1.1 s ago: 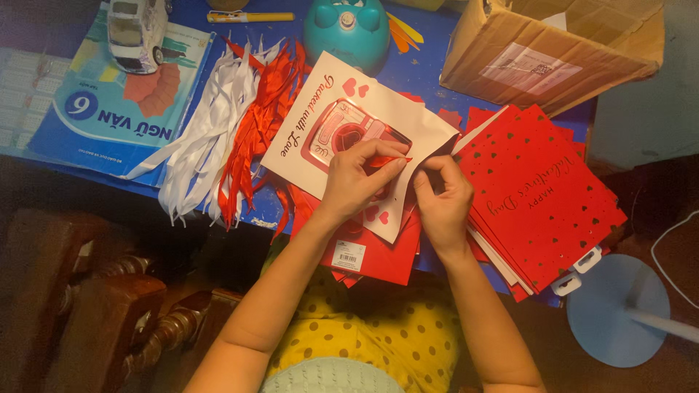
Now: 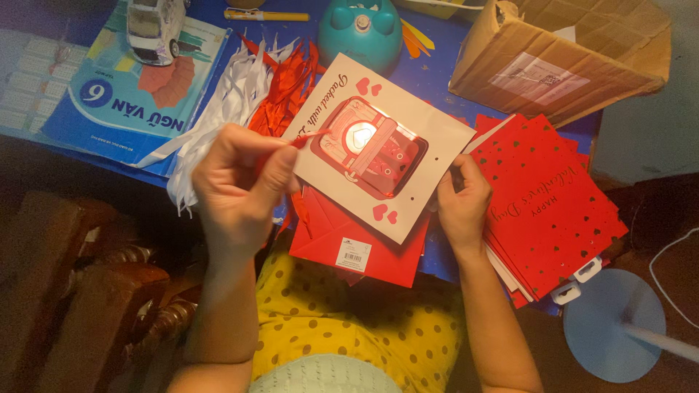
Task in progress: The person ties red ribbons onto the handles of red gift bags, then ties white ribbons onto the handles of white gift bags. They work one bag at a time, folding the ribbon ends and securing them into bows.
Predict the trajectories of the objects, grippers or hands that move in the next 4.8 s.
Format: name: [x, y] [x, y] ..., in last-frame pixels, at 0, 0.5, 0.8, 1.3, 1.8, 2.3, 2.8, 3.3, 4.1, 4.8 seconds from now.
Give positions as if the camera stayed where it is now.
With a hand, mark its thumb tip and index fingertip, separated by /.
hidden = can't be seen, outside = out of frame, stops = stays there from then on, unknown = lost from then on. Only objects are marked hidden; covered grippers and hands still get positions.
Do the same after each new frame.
white 'Packed with Love' gift bag: [375, 147] [373, 144] [411, 145] [538, 199] stops
red gift bag with gold hearts: [355, 235] [355, 235] [355, 235] [368, 195] [348, 186] [324, 186] [335, 186] [350, 187] [341, 174] [340, 172]
red ribbon handle: [286, 148] [292, 77] hidden hidden hidden hidden hidden hidden hidden hidden
red ribbon handle: hidden hidden hidden [392, 141] [392, 141] [394, 169] [400, 170] [406, 171] [389, 164] [390, 167]
left hand: [291, 152]/[280, 154] [309, 81]/[292, 53] [370, 148]/[368, 123] [440, 224]/[447, 198] [400, 258]/[428, 248] [396, 184]/[379, 169] [419, 177]/[421, 182] [399, 187]/[404, 172] [394, 182]/[388, 178] [396, 185]/[393, 182]
right hand: [440, 165]/[440, 164] [453, 159]/[441, 156] [482, 160]/[479, 160] [658, 201]/[657, 201] [434, 170]/[439, 162] [417, 205]/[420, 207] [389, 199]/[403, 177] [423, 176]/[418, 164] [414, 191]/[411, 176] [414, 191]/[412, 184]

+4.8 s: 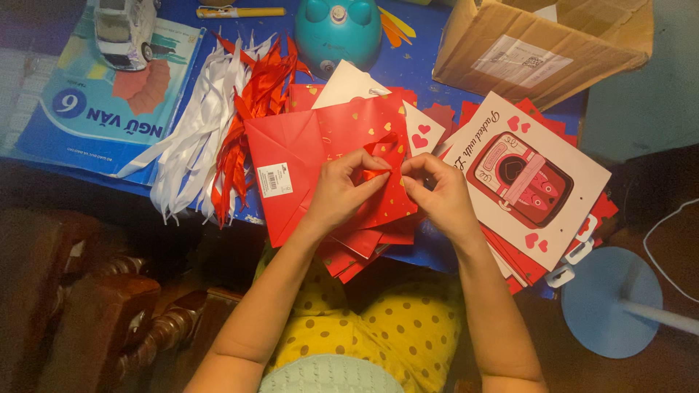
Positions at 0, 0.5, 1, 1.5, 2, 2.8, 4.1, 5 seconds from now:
red gift bag with gold hearts: [325, 167] [329, 166] [332, 168] [341, 175] [341, 176] [340, 174] [337, 172] [318, 169]
red ribbon handle: [376, 158] [376, 157] [357, 146] [373, 175] [375, 176] [374, 177] [373, 210] [375, 164]
left hand: [384, 177]/[381, 173] [383, 176]/[376, 176] [372, 139]/[361, 115] [390, 155]/[388, 153] [391, 160]/[389, 155] [390, 159]/[381, 161] [376, 212]/[376, 204] [386, 161]/[372, 155]
right hand: [403, 181]/[401, 175] [408, 180]/[410, 176] [410, 162]/[410, 151] [410, 165]/[411, 152] [405, 162]/[406, 162] [409, 165]/[411, 161] [444, 193]/[427, 184] [414, 178]/[404, 172]

